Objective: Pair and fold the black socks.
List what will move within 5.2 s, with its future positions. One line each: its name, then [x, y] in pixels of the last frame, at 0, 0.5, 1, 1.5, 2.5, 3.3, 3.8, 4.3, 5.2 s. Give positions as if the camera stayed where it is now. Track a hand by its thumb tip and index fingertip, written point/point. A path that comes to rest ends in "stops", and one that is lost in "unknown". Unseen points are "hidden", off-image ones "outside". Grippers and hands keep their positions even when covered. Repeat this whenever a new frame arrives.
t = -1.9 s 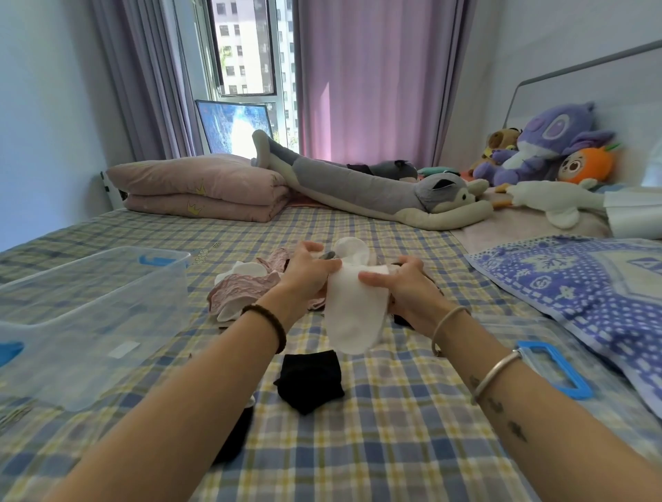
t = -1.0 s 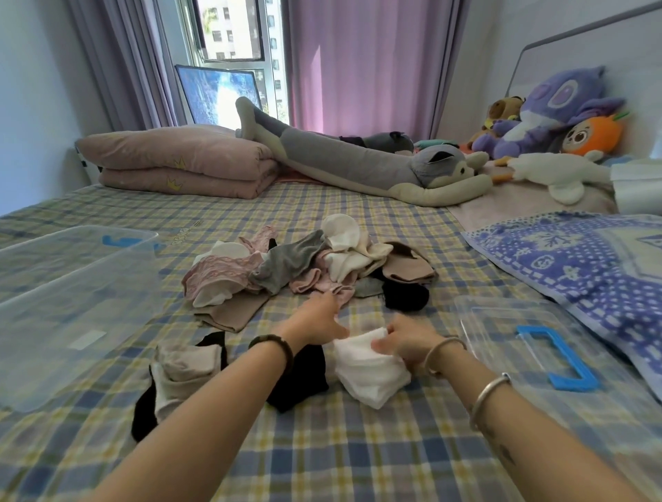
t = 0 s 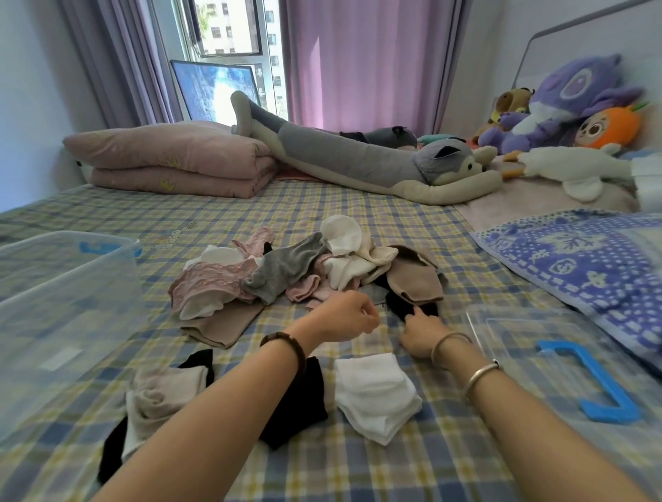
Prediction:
black sock: [408, 305] [363, 297] [353, 299] [353, 314] [322, 305] [256, 299] [245, 286] [253, 261] [277, 272]
black sock: [268, 247] [268, 247] [268, 247] [268, 247] [268, 247] [268, 247] [283, 220] [351, 239] [367, 275]
gray sock: [283, 267] [283, 267] [283, 267] [283, 267] [283, 267] [284, 263] [290, 255] [338, 360] [338, 360]
gray sock: hidden hidden [412, 286] [404, 278] [365, 306] [407, 346] stops
tan brown sock: [414, 275] [414, 275] [443, 261] [448, 267] [448, 267] [448, 267] [448, 267] hidden hidden
left hand: [376, 316]/[376, 322] [353, 286]/[351, 283] [352, 280]/[330, 255] [354, 289]/[363, 289] [338, 272]/[349, 251] [248, 262]/[255, 269] [245, 257]/[249, 245] [292, 242]/[268, 223] [314, 215]/[322, 210]
right hand: [402, 335]/[407, 326] [388, 278]/[379, 276] [433, 290]/[458, 272] [415, 295]/[418, 294] [358, 257]/[352, 250] [285, 273]/[285, 250] [293, 221]/[280, 212] [329, 206]/[336, 198] [340, 225]/[325, 210]

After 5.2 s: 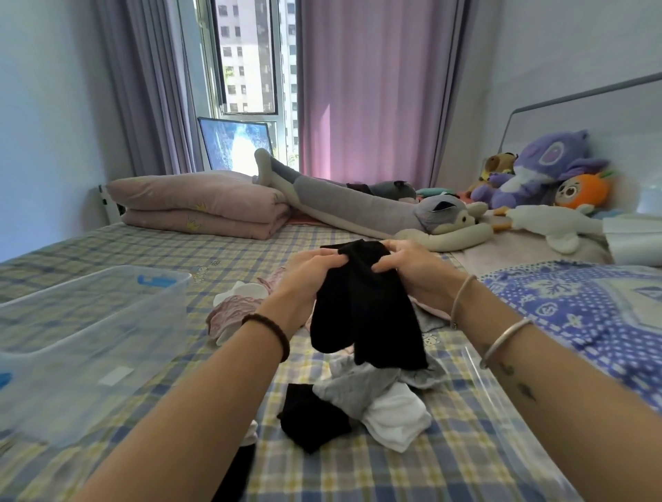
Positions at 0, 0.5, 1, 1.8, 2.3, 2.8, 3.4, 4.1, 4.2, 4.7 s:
black sock: [333, 300] [332, 329] [363, 328] [345, 298] [349, 289] [341, 302] [337, 299] [352, 297] [347, 295] [348, 306]
black sock: [386, 308] [363, 293] [343, 293] [362, 272] [402, 300] [351, 292] [364, 295] [357, 294] [352, 292] [351, 305]
left hand: [347, 261]/[354, 257] [350, 263]/[360, 272] [335, 242]/[362, 255] [320, 287]/[335, 240] [335, 270]/[350, 246] [355, 268]/[361, 238] [363, 262]/[359, 243] [337, 243]/[335, 231] [328, 238]/[317, 225] [332, 266]/[333, 253]
right hand: [366, 268]/[356, 257] [370, 229]/[364, 228] [317, 236]/[315, 243] [373, 262]/[371, 258] [388, 249]/[394, 243] [367, 235]/[361, 239] [365, 240]/[371, 242] [359, 245]/[354, 243] [351, 264]/[345, 258] [345, 292]/[348, 260]

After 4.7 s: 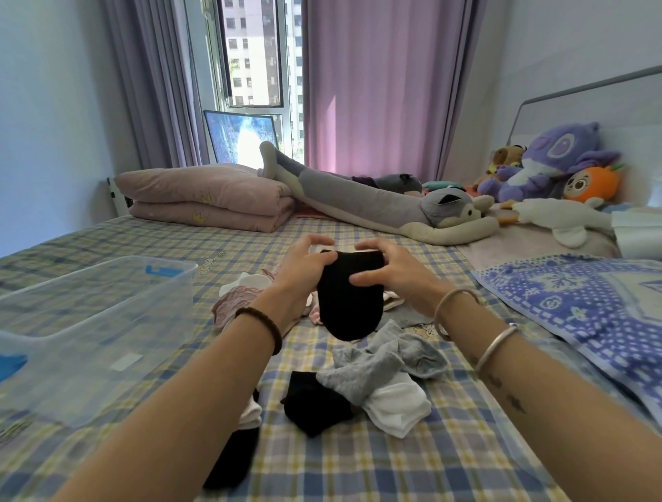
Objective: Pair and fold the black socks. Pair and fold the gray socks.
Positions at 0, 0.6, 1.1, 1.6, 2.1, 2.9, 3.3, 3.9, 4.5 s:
black sock: [350, 293] [320, 319] [320, 384] [322, 394] stops
black sock: [353, 293] [323, 319] [322, 384] [324, 392] stops
gray sock: [361, 373] [352, 377] [387, 325] [385, 331] [349, 316] [356, 332] [340, 320] [350, 287] [361, 312]
gray sock: [420, 354] [420, 354] [420, 354] [420, 354] [398, 346] [380, 321] [379, 303] [417, 305] [369, 306]
left hand: [334, 255]/[336, 243] [317, 296]/[314, 297] [308, 360]/[310, 358] [365, 282]/[374, 287] [320, 278]/[316, 262] [360, 272]/[368, 273] [347, 257]/[358, 260] [333, 250]/[329, 232] [376, 253]/[382, 237]
right hand: [347, 281]/[351, 249] [354, 370]/[362, 361] [396, 293]/[398, 278] [379, 290]/[375, 283] [388, 348]/[404, 352] [369, 265]/[363, 280] [377, 258]/[377, 258] [395, 243]/[404, 245] [372, 238]/[370, 244]

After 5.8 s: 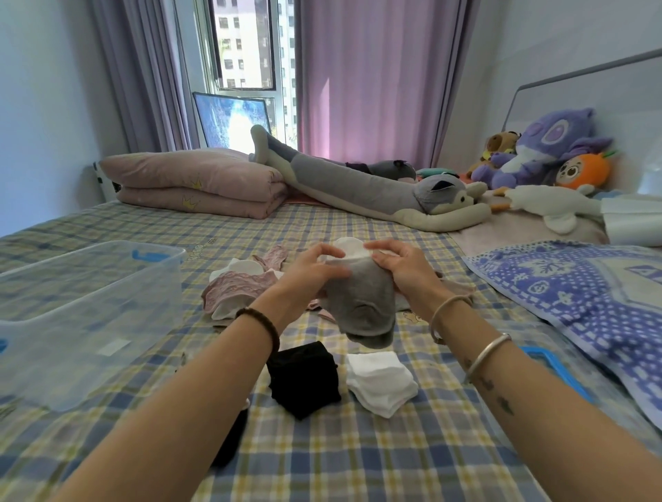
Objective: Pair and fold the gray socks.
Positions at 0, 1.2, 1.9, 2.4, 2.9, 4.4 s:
gray sock: [362, 300] [428, 363] [422, 358] stops
gray sock: [364, 296] [430, 360] [422, 354] stops
gray sock: [396, 298] [396, 298] [389, 284] [390, 261] [339, 287] [317, 286]
gray sock: hidden [298, 297] [298, 297] hidden hidden [302, 268]
left hand: [351, 271]/[347, 257] [419, 351]/[397, 315] [380, 301]/[374, 286] [344, 235]/[354, 240] [312, 289]/[312, 293] [310, 244]/[308, 229]
right hand: [368, 252]/[361, 243] [436, 339]/[439, 318] [387, 301]/[386, 303] [406, 270]/[404, 273] [355, 269]/[357, 271] [328, 262]/[327, 256]

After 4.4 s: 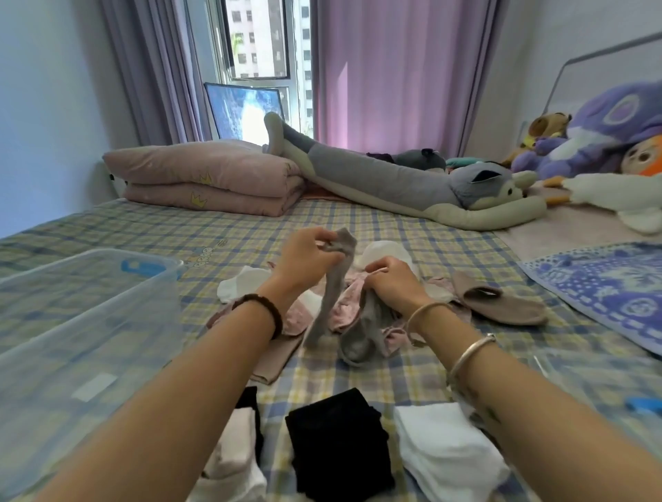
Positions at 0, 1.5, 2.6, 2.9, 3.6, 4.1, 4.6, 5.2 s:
gray sock: [365, 329] [438, 312] [409, 310] [394, 305] [446, 335] [516, 339] [507, 385] [493, 389]
gray sock: [331, 287] [384, 313] [390, 315] [418, 319] [442, 338] [505, 353] [504, 391] [493, 395]
pink patterned sock: [390, 344] [390, 344] [390, 344] [390, 344] [390, 344] [390, 344] [390, 344] [448, 325]
left hand: [341, 255]/[337, 235] [371, 203]/[392, 195] [393, 213]/[410, 200] [394, 209]/[397, 205] [444, 269]/[422, 245] [480, 290]/[464, 300] [480, 342]/[455, 317] [427, 320]/[421, 324]
right hand: [364, 277]/[361, 269] [392, 211]/[384, 204] [398, 205]/[413, 201] [408, 230]/[397, 236] [445, 317]/[435, 274] [507, 297]/[495, 301] [496, 366]/[500, 358] [460, 331]/[467, 349]

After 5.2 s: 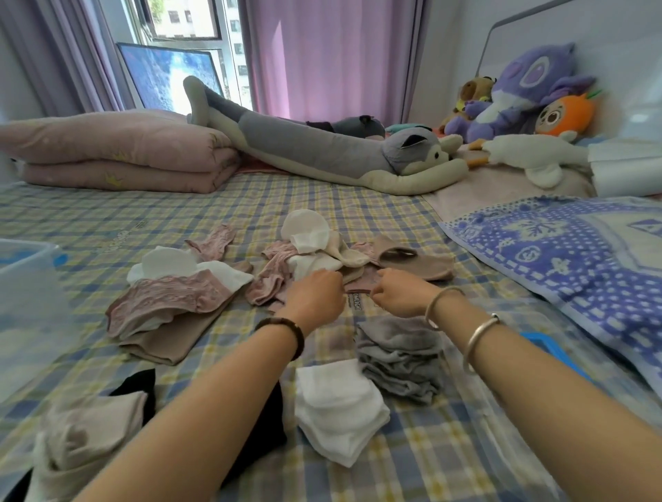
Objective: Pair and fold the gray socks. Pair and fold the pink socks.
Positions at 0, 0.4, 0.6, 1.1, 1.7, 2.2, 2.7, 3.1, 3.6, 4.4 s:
pink patterned sock: [269, 287] [274, 282] [303, 279] [258, 262] [200, 301] [224, 331] [208, 355] [264, 354] [251, 352] outside
pink patterned sock: [357, 287] [348, 281] [335, 272] [307, 278] [263, 269] [284, 296] [263, 313] [292, 323] [283, 320] [431, 483]
left hand: [340, 284]/[338, 288] [308, 312]/[304, 317] [314, 266]/[306, 275] [280, 201]/[285, 203] [246, 151]/[265, 177] [233, 228]/[264, 158] [260, 231]/[266, 236] [268, 258]/[265, 262] [259, 273]/[254, 293] [434, 423]/[408, 401]
right hand: [372, 291]/[380, 308] [354, 295]/[361, 305] [327, 262]/[340, 272] [311, 204]/[325, 176] [237, 179]/[241, 169] [224, 175]/[248, 175] [245, 222]/[255, 227] [279, 258]/[306, 203] [293, 283]/[307, 285] [421, 435]/[433, 433]

